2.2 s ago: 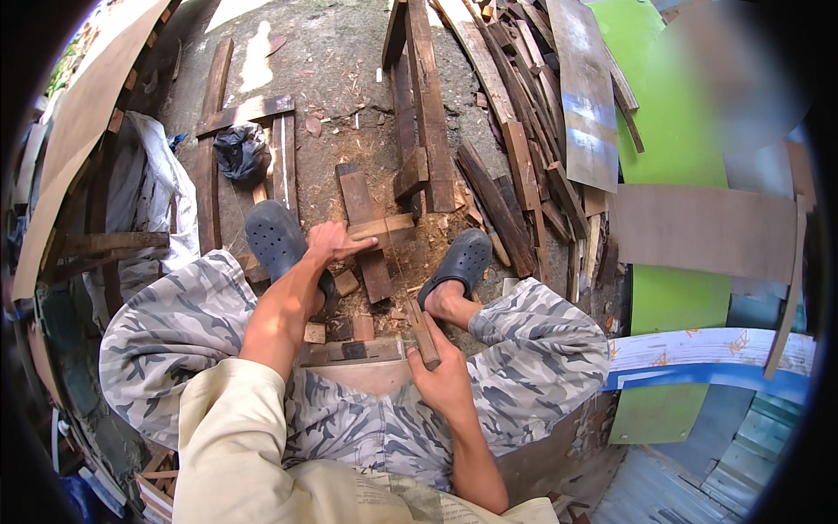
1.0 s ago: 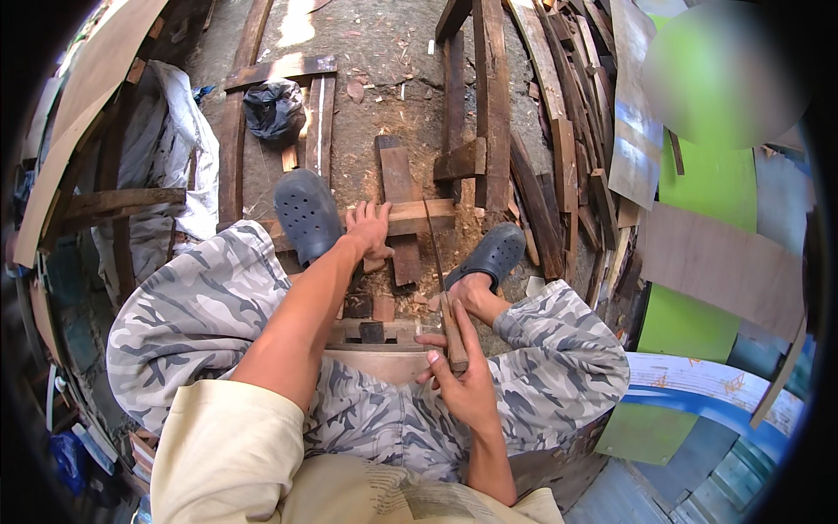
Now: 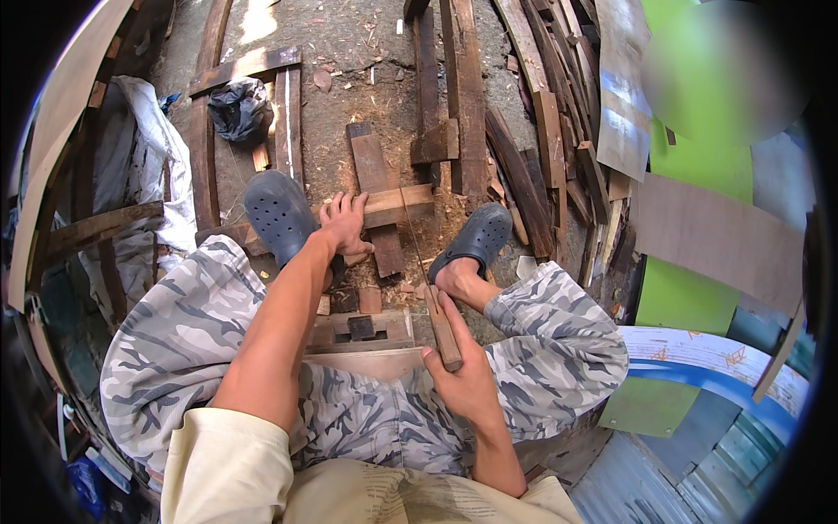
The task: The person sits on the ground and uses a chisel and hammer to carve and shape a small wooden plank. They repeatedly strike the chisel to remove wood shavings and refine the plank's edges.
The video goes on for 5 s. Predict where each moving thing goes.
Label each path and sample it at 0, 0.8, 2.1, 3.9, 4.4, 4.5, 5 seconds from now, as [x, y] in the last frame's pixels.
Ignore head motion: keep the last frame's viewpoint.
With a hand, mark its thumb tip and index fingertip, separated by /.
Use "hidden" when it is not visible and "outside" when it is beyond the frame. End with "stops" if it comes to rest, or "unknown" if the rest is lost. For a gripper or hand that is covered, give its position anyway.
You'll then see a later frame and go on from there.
hand saw with wooden handle: [428, 287] [412, 241] [414, 250] [452, 342] [431, 333] [433, 326] [416, 262]
left hand: [371, 256]/[361, 196] [367, 246]/[358, 189] [374, 220]/[359, 193] [389, 232]/[353, 191] [390, 226]/[344, 199] stops
right hand: [422, 342]/[441, 287] [409, 300]/[425, 249] [415, 306]/[431, 253] [451, 401]/[472, 355] [428, 400]/[448, 351] [427, 391]/[447, 343] [412, 305]/[431, 261]

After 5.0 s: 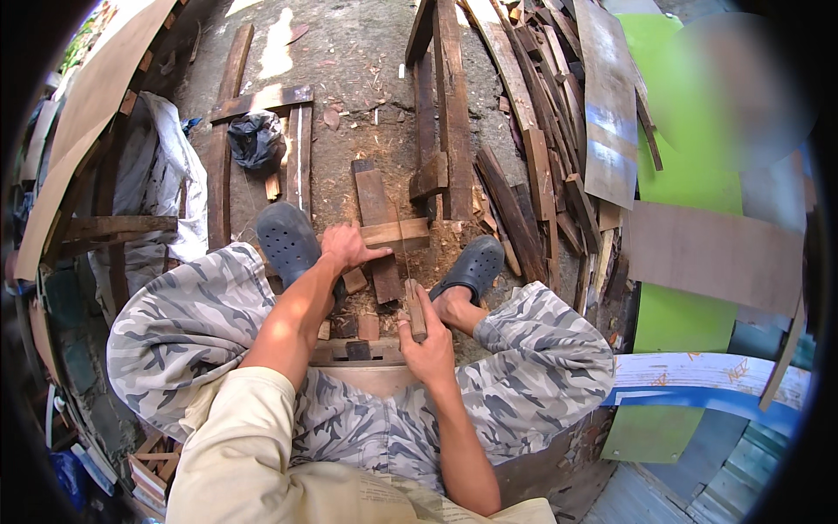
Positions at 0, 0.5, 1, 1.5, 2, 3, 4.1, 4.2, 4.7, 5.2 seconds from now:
hand saw with wooden handle: [409, 280] [412, 325] [413, 333] [414, 303] [412, 270] [405, 269] [410, 292] [411, 257] [407, 276] [411, 331]
right hand: [404, 320]/[423, 281] [411, 373]/[427, 334] [414, 384]/[426, 343] [411, 350]/[423, 310] [408, 317]/[421, 276] [401, 329]/[417, 289] [405, 338]/[424, 296] [399, 311]/[420, 274] [401, 339]/[416, 300] [402, 375]/[425, 330]

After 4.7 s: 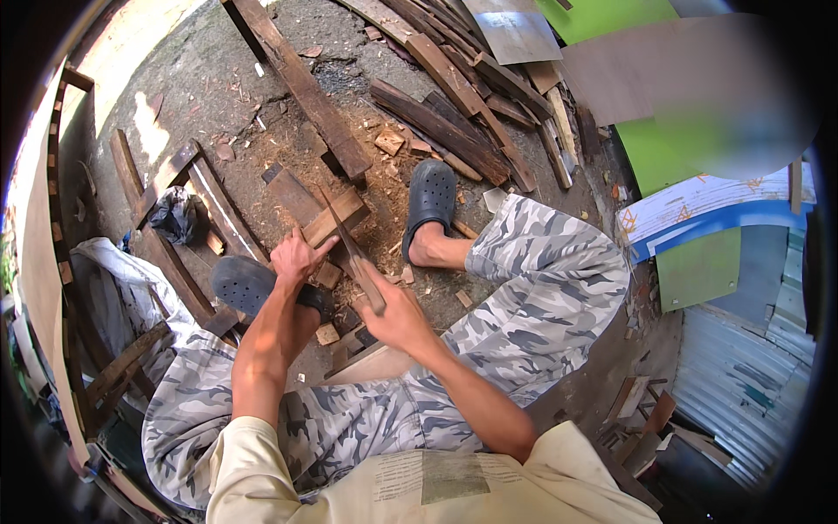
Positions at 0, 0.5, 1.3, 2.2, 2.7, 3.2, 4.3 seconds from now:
hand saw with wooden handle: [354, 255] [384, 307] [358, 268] [382, 299] [392, 306] [381, 290] [366, 270]
right hand: [382, 319]/[377, 272] [399, 355]/[397, 299] [382, 323]/[379, 272] [401, 345]/[395, 292] [410, 361]/[405, 305] [402, 336]/[393, 289] [395, 319]/[390, 273]

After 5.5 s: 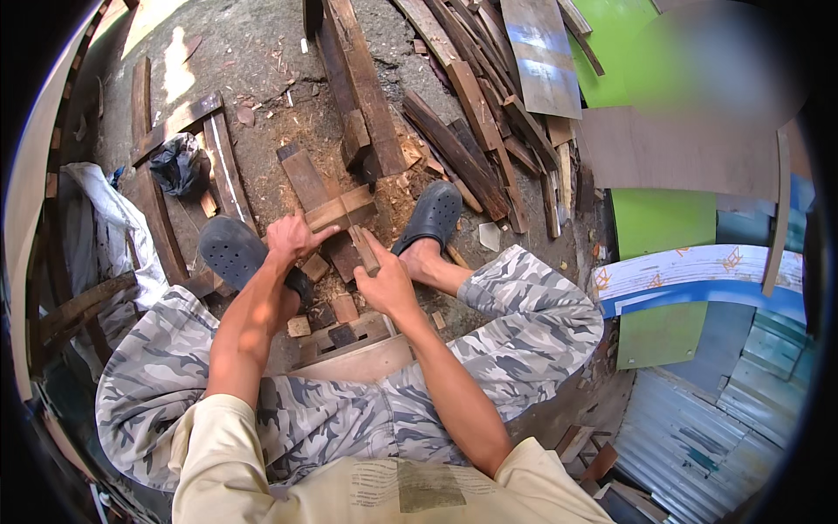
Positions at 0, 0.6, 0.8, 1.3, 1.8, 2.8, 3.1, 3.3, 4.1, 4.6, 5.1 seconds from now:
hand saw with wooden handle: [354, 228] [388, 313] [421, 344] [440, 315] [415, 307] [358, 235] [389, 299] [354, 215] [392, 285] [370, 256] [359, 238]
light brown wooden plank: [288, 229] [286, 230] [283, 225] [284, 239] [274, 242] [292, 239] [284, 247] stops
left hand: [339, 234]/[294, 223] [333, 233]/[290, 226] [333, 226]/[290, 232] [360, 256]/[352, 219] [321, 248]/[309, 209] [315, 206]/[304, 227] stops
right hand: [368, 288]/[375, 245] [397, 366]/[401, 319] [441, 406]/[448, 355] [454, 374]/[466, 328] [434, 364]/[439, 314] [377, 289]/[379, 246] [406, 348]/[403, 299] [371, 269]/[371, 231] [409, 328]/[403, 281] [390, 301]/[386, 256] [382, 285]/[379, 242]

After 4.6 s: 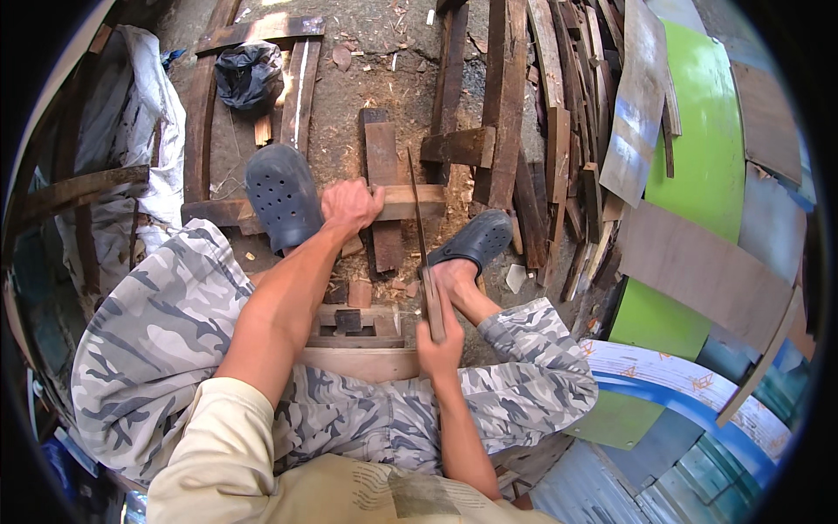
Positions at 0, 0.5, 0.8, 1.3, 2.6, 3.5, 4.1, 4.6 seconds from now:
hand saw with wooden handle: [426, 265] [424, 244] [437, 303] [433, 328] [475, 360] [483, 343] [475, 342] [471, 341]
light brown wooden plank: [329, 206] [332, 204] [332, 203] [336, 191] [323, 206] [343, 244] [344, 249] [343, 228]
left hand: [381, 187]/[359, 195] [379, 184]/[357, 194] [377, 185]/[354, 194] [370, 173]/[346, 181] [366, 223]/[346, 190] [365, 257]/[359, 230] [383, 266]/[389, 236] [356, 233]/[356, 214]
right hand: [426, 315]/[442, 272] [429, 299]/[442, 256] [435, 360]/[451, 309] [421, 395]/[447, 343] [467, 418]/[488, 378] [476, 404]/[494, 365] [470, 400]/[491, 363] [466, 398]/[486, 360]

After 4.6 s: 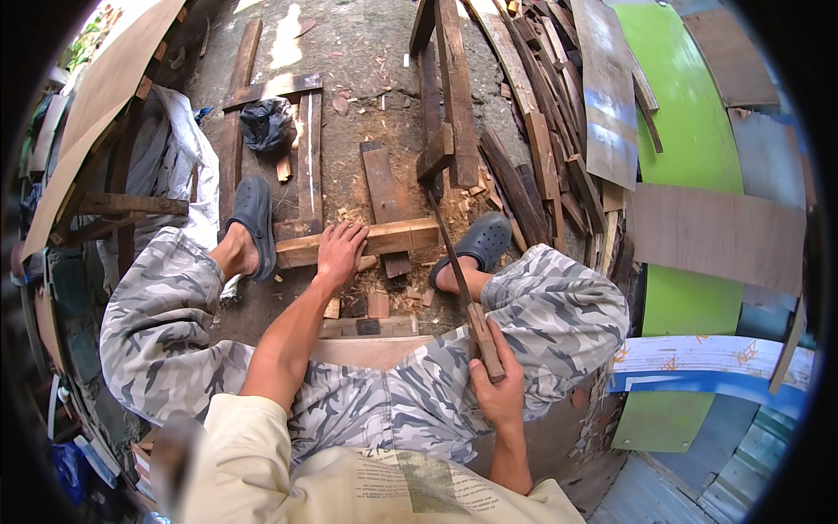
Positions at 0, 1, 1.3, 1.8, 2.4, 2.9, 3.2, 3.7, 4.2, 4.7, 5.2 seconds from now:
hand saw with wooden handle: [470, 303] [467, 306] [470, 305] [458, 299] [445, 293] [451, 301] [467, 298] [457, 292] [458, 289] [453, 320] [450, 302]
light brown wooden plank: [356, 241] [355, 221] [344, 217] [340, 214] [346, 211] [345, 209] [345, 204] [337, 220] [339, 223] [346, 216] [340, 224]
left hand: [368, 244]/[366, 228] [360, 238]/[379, 207] [344, 228]/[355, 200] [364, 225]/[343, 198] [364, 227]/[345, 201] [351, 229]/[352, 197] [345, 219]/[344, 196] [340, 241]/[337, 213] [346, 234]/[343, 205] [342, 224]/[346, 212] [358, 242]/[344, 207]
right hand: [476, 363]/[489, 321] [471, 365]/[488, 323] [472, 362]/[489, 320] [460, 360]/[473, 317] [446, 353]/[462, 313] [455, 361]/[473, 318] [465, 360]/[483, 320] [456, 351]/[474, 309] [458, 344]/[474, 304] [461, 381]/[476, 338] [456, 361]/[469, 323]

